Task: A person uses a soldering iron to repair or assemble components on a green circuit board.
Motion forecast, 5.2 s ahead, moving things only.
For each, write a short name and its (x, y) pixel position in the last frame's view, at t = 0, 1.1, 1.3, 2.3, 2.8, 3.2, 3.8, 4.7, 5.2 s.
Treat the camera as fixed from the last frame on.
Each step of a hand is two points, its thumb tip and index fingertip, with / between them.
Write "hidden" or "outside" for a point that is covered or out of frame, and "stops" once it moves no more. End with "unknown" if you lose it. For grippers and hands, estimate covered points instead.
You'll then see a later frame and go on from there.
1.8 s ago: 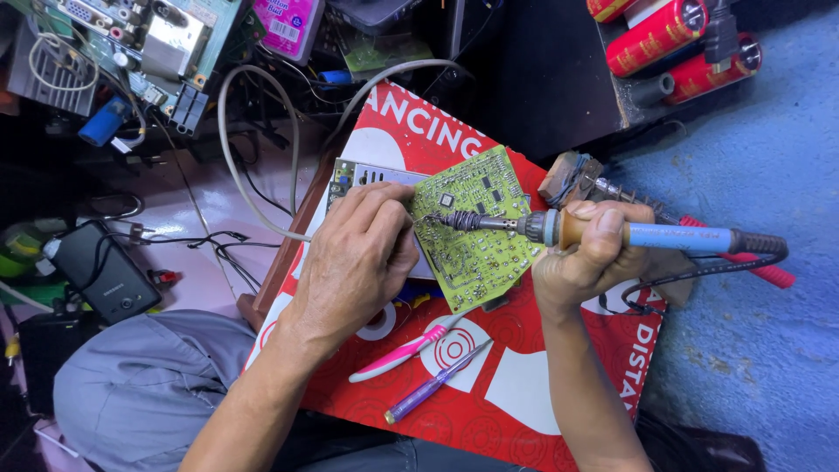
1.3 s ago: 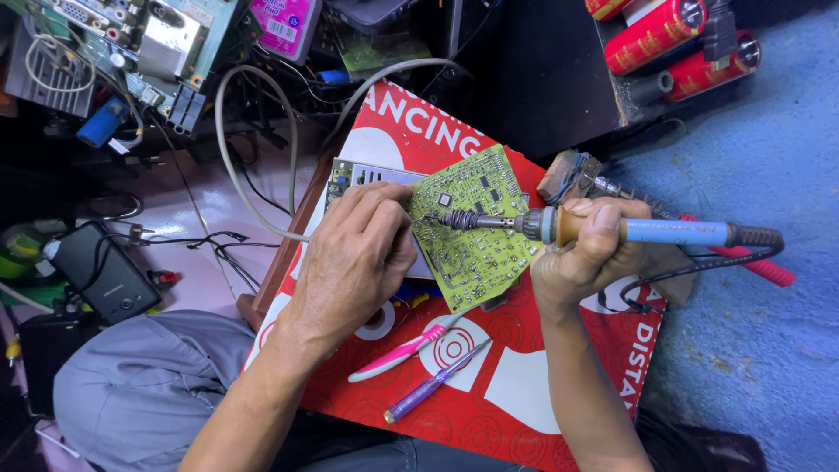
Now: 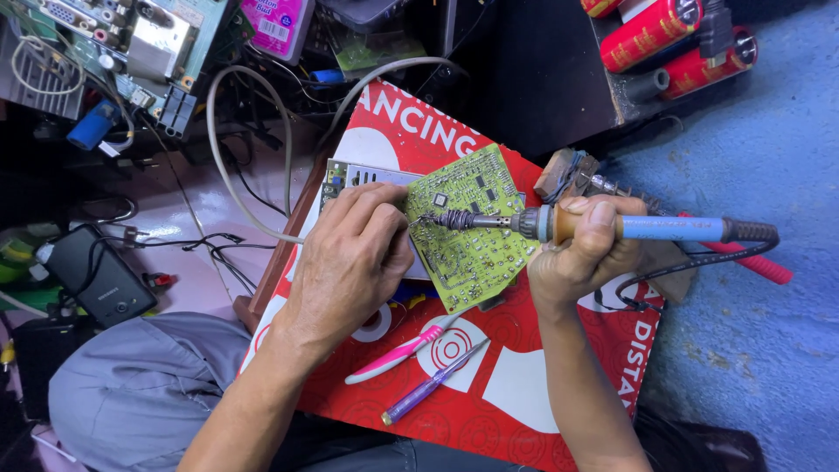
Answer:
soldering iron with blue and tan handle: (590, 226) (555, 310) (532, 334) (511, 335) (509, 341) (511, 325) (490, 318) stops
right hand: (602, 208)/(581, 218) (538, 308)/(549, 296) (513, 323)/(528, 319) (500, 346)/(520, 331) (497, 347)/(512, 338) (496, 335)/(522, 324) (466, 323)/(489, 320) (471, 321)/(462, 322) (464, 321)/(475, 316)

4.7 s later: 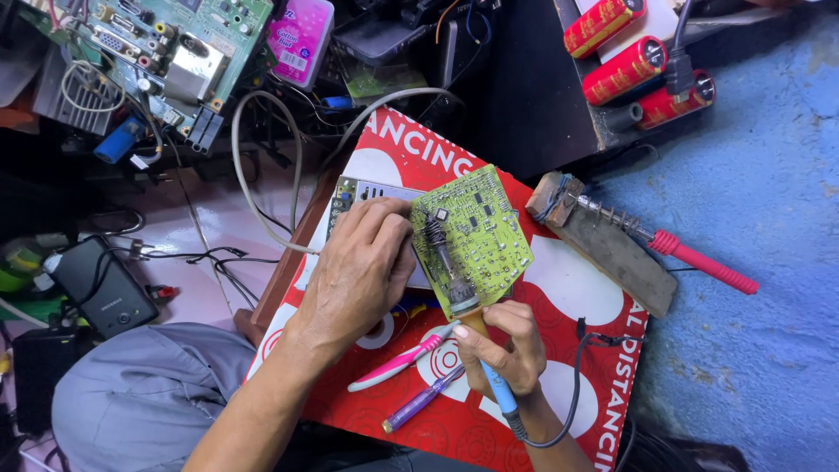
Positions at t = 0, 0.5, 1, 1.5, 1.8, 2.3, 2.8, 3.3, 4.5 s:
left hand: (411, 241)/(408, 232) (409, 238)/(406, 233) (409, 237)/(405, 235) (409, 238)/(404, 231) (406, 236)/(401, 231) (393, 241)/(390, 239) (402, 237)/(397, 238) (402, 234)/(398, 237) (411, 240)/(406, 244)

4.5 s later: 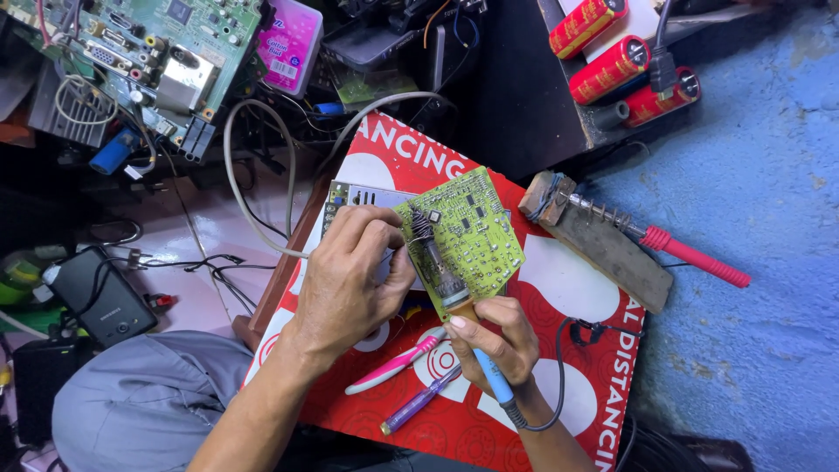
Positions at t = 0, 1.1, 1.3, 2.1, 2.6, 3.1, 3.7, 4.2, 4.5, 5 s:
soldering iron with blue and tan handle: (465, 315) (466, 314) (466, 314) (465, 313) (464, 313) (465, 313) (465, 313) (472, 314) (482, 310) (503, 309)
left hand: (401, 242)/(397, 246) (401, 239)/(399, 242) (398, 240)/(396, 246) (402, 241)/(397, 247) (408, 245)/(400, 248) (411, 246)/(403, 250) (401, 240)/(398, 246) (389, 229)/(390, 231) (375, 229)/(389, 209) (380, 229)/(400, 215)
right hand: (448, 326)/(457, 318) (448, 326)/(460, 317) (449, 326)/(461, 317) (448, 327)/(457, 317) (448, 323)/(456, 316) (448, 323)/(456, 316) (447, 324)/(459, 316) (454, 326)/(466, 315) (469, 326)/(485, 315) (486, 326)/(503, 320)

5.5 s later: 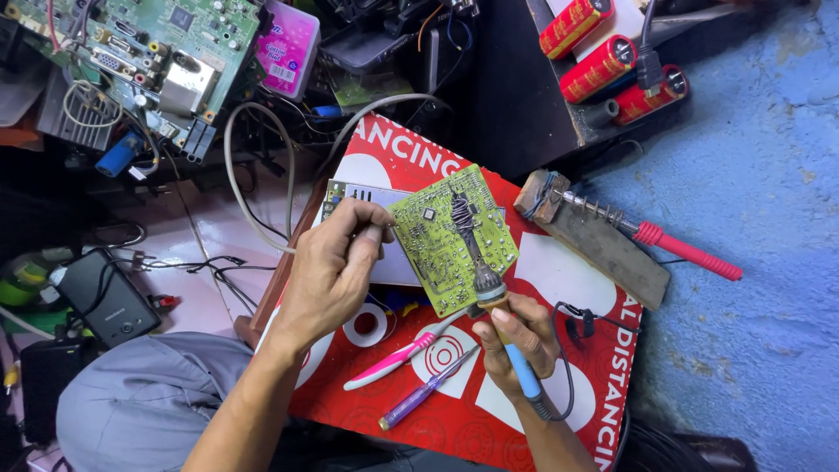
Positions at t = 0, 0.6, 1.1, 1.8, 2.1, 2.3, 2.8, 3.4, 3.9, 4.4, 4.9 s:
soldering iron with blue and tan handle: (497, 305) (485, 312) (480, 313) (485, 324) (482, 325) stops
left hand: (371, 227)/(388, 229) (379, 233)/(386, 210) (399, 235)/(390, 237) (382, 238)/(395, 212) (386, 232)/(389, 209) (388, 230)/(388, 215) (390, 236)/(393, 217) stops
right hand: (480, 326)/(498, 316) (468, 332)/(484, 321) (468, 337)/(482, 322) (482, 347)/(492, 328) (478, 345)/(486, 328) (474, 342)/(485, 326) stops

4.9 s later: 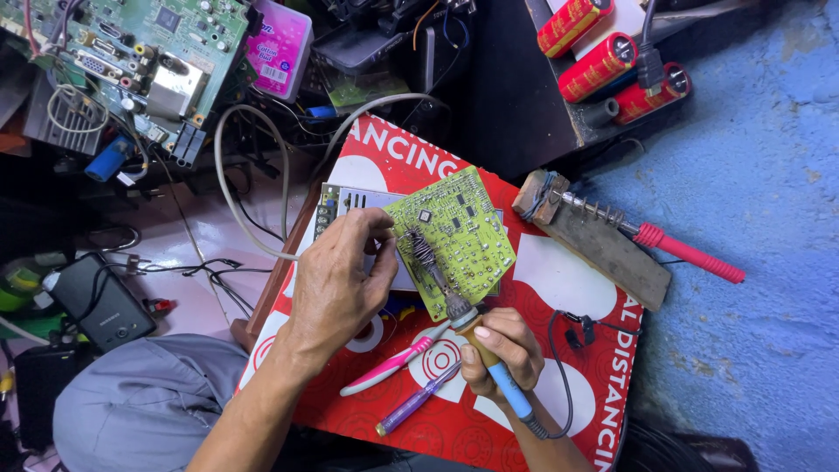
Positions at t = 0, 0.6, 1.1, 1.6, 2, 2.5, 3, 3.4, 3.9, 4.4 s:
soldering iron with blue and tan handle: (475, 330) (474, 329) (474, 329) (475, 328) (481, 328) (550, 311) (546, 331) (552, 352) (546, 332) (557, 309)
yellow-green circuit board: (451, 240) (450, 240) (450, 239) (450, 240) (451, 240) (455, 244) (464, 270) (472, 272) (492, 263) (481, 248)
left hand: (390, 240)/(389, 227) (388, 246)/(391, 231) (389, 248)/(391, 235) (390, 247)/(392, 233) (388, 240)/(387, 229) (387, 229)/(395, 226) (399, 247)/(403, 235) (403, 249)/(403, 234) (394, 217)/(390, 216) (395, 213)/(389, 213)
right hand: (469, 347)/(481, 335) (469, 345)/(481, 333) (469, 345)/(481, 333) (469, 345)/(480, 334) (478, 346)/(489, 332) (564, 344)/(563, 315) (552, 371)/(551, 318) (534, 379)/(547, 334) (525, 360)/(537, 321) (535, 342)/(547, 305)

